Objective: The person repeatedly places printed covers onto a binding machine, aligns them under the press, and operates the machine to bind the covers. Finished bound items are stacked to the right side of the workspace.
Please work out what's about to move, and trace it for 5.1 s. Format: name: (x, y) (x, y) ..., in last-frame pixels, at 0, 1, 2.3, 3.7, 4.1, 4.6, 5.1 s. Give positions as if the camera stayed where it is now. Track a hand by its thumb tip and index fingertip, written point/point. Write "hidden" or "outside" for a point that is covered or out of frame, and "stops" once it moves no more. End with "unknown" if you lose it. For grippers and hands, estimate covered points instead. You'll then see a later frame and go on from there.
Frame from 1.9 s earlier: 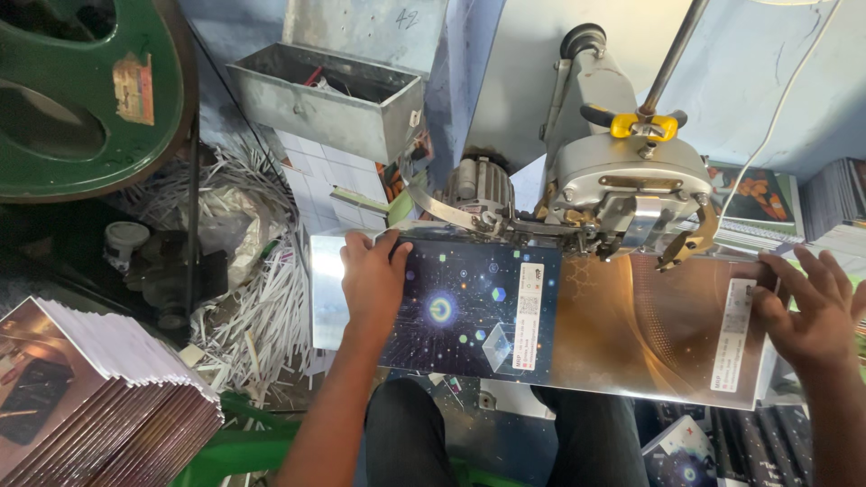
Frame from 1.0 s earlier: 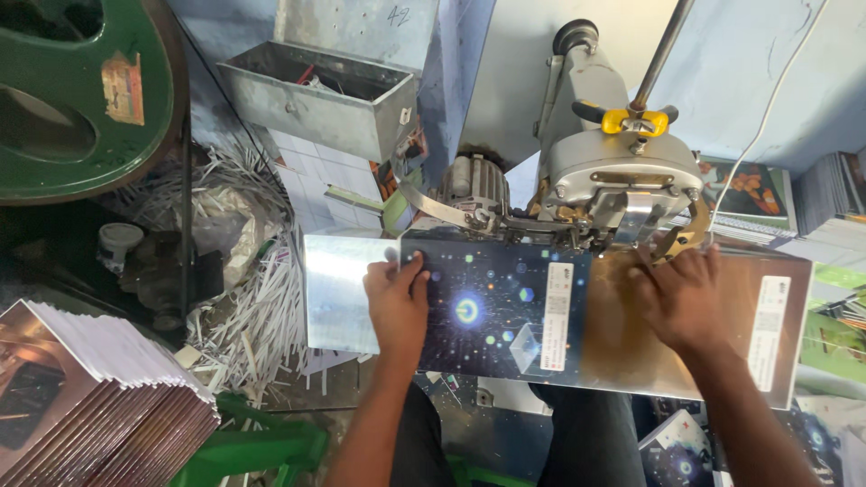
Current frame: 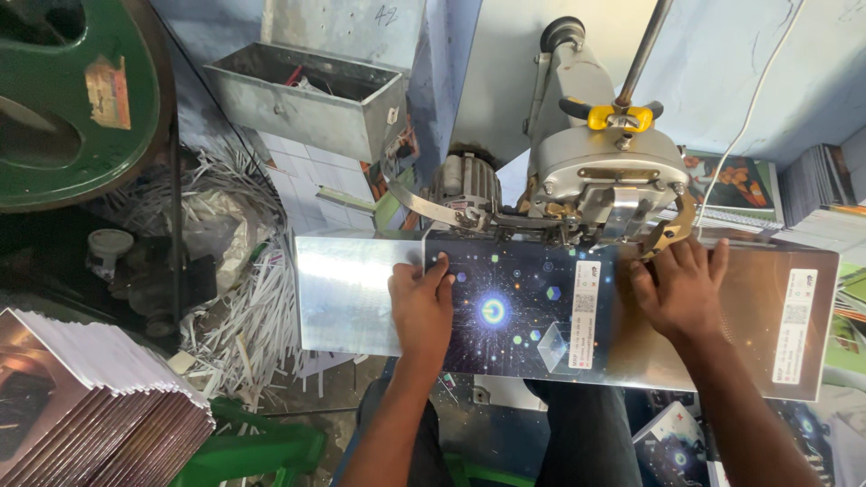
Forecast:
long glossy blue and brown booklet: (616, 314) (679, 314) (762, 319) outside outside outside outside
left hand: (451, 280)/(446, 258) (502, 289)/(504, 260) (565, 298)/(567, 265) (569, 308)/(573, 265) stops
right hand: (635, 269)/(651, 245) (634, 270)/(638, 241) (626, 282)/(633, 247) outside outside outside outside

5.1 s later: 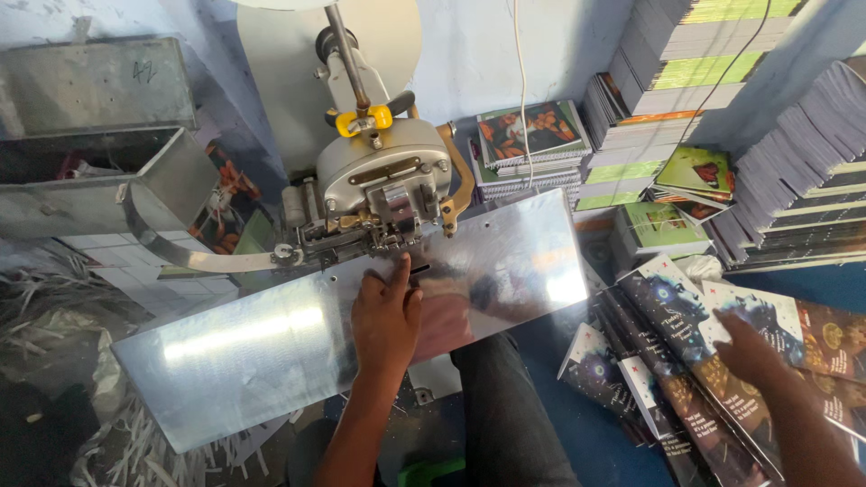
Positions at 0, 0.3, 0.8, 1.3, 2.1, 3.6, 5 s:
long glossy blue and brown booklet: (706, 358) (684, 357) (684, 357) (684, 357) hidden hidden hidden
left hand: (419, 294)/(407, 258) (421, 295)/(410, 257) (417, 306)/(402, 260) (359, 326)/(343, 297) (179, 403)/(153, 423) outside outside
right hand: (705, 337)/(705, 300) (711, 294)/(728, 256) (597, 229)/(603, 191) (439, 284)/(424, 256) (248, 326)/(227, 287) (232, 316)/(221, 283) (140, 437)/(132, 429)

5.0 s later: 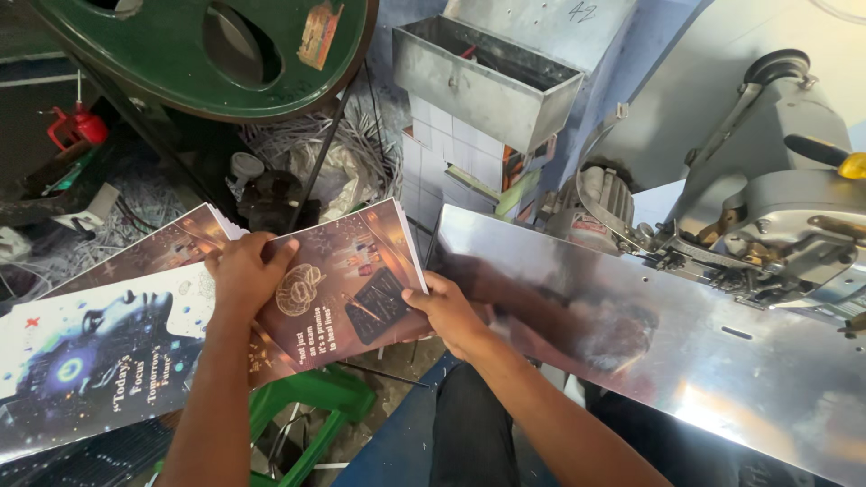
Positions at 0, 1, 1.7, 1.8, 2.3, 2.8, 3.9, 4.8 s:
long glossy blue and brown booklet: (230, 327) (287, 312) (376, 283) (374, 283) (374, 279) (374, 258) (361, 230) (434, 253)
left hand: (293, 246)/(272, 239) (329, 236)/(305, 228) (229, 238)/(192, 230) (215, 253)/(170, 246) (155, 335)/(157, 321) (139, 316)/(130, 305) (100, 187)/(85, 179) (282, 152)/(284, 140)
right hand: (407, 292)/(398, 280) (469, 298)/(461, 287) (553, 292)/(544, 281) (551, 292)/(543, 281) (554, 284)/(545, 275) (567, 268)/(551, 265) (566, 331)/(563, 327) (609, 276)/(622, 290)

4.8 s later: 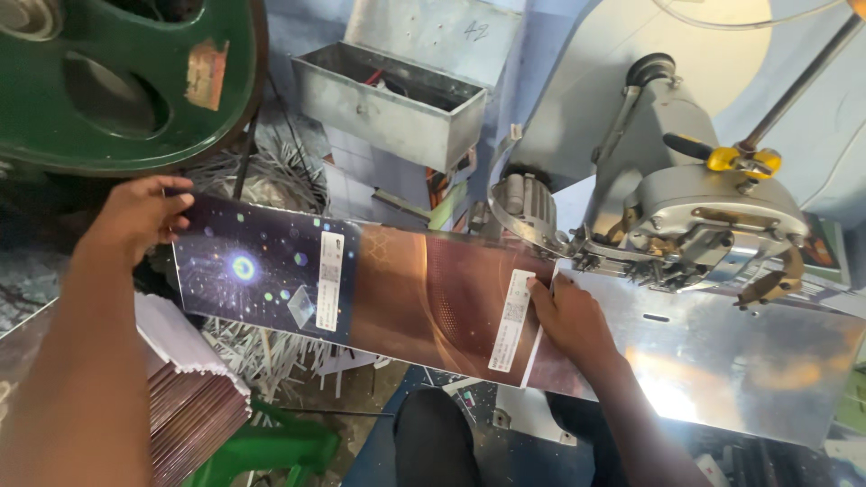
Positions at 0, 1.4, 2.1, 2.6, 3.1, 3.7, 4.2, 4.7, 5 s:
long glossy blue and brown booklet: (356, 291) (458, 321) (483, 324) (487, 327) (524, 333) (553, 339) (571, 346) (598, 351) (603, 353)
left hand: (189, 201)/(190, 188) (314, 234)/(314, 226) (336, 240)/(335, 230) (339, 240)/(338, 229) (374, 249)/(365, 234) (400, 256)/(390, 238) (419, 260)/(410, 243) (440, 265)/(432, 247) (445, 266)/(423, 241)
right hand: (534, 283)/(549, 292) (649, 313)/(654, 326) (672, 326)/(687, 287) (675, 329)/(694, 289) (716, 335)/(738, 300) (747, 340)/(761, 300) (768, 345)/(785, 306) (795, 352)/(815, 316) (798, 344)/(820, 319)

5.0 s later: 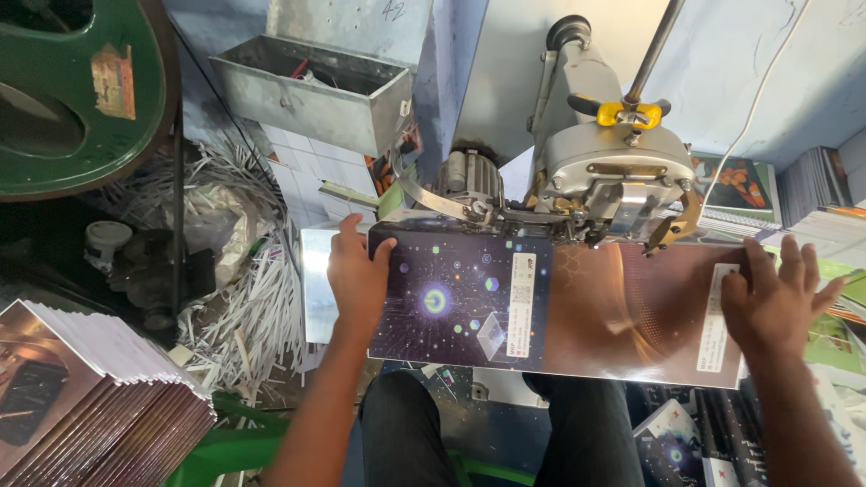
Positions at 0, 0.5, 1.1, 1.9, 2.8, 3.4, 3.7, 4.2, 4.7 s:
long glossy blue and brown booklet: (551, 307) (608, 307) (618, 308) (675, 313) (727, 320) (754, 320) (756, 316) (760, 324) (847, 364)
left hand: (390, 243)/(365, 221) (435, 267)/(432, 244) (443, 270)/(444, 246) (499, 278)/(505, 254) (535, 279)/(543, 255) (563, 283)/(570, 257) (564, 279)/(569, 254) (565, 282)/(569, 254) (554, 287)/(563, 253)
right hand: (729, 275)/(747, 250) (641, 277)/(652, 250) (648, 273)/(663, 249) (642, 274)/(651, 243) (615, 276)/(617, 244) (643, 280)/(640, 248) (649, 280)/(658, 256) (753, 311)/(725, 236) outside

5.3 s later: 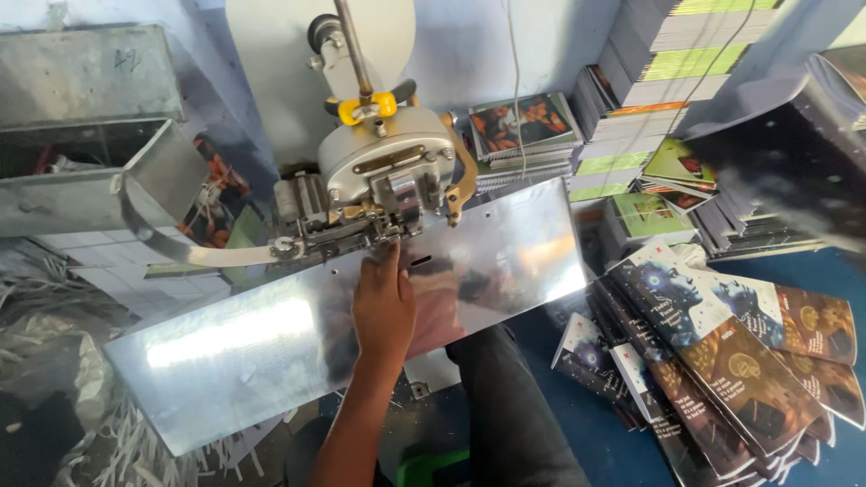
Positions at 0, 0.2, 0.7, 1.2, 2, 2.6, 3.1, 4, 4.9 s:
long glossy blue and brown booklet: (805, 169) (836, 110) (706, 348) (719, 345) (685, 338) (685, 338) (685, 338) hidden hidden
left hand: (403, 273)/(395, 242) (400, 272)/(392, 243) (401, 272)/(392, 241) (402, 273)/(393, 243) (394, 304)/(383, 271) (262, 353)/(251, 355) (142, 407)/(114, 402) outside outside
right hand: (755, 322)/(754, 289) (755, 342)/(746, 305) (728, 355)/(713, 311) (721, 310)/(734, 274) (543, 228)/(538, 198) (359, 300)/(326, 281) (240, 326)/(200, 295) (219, 328)/(193, 285) (210, 327)/(187, 288)

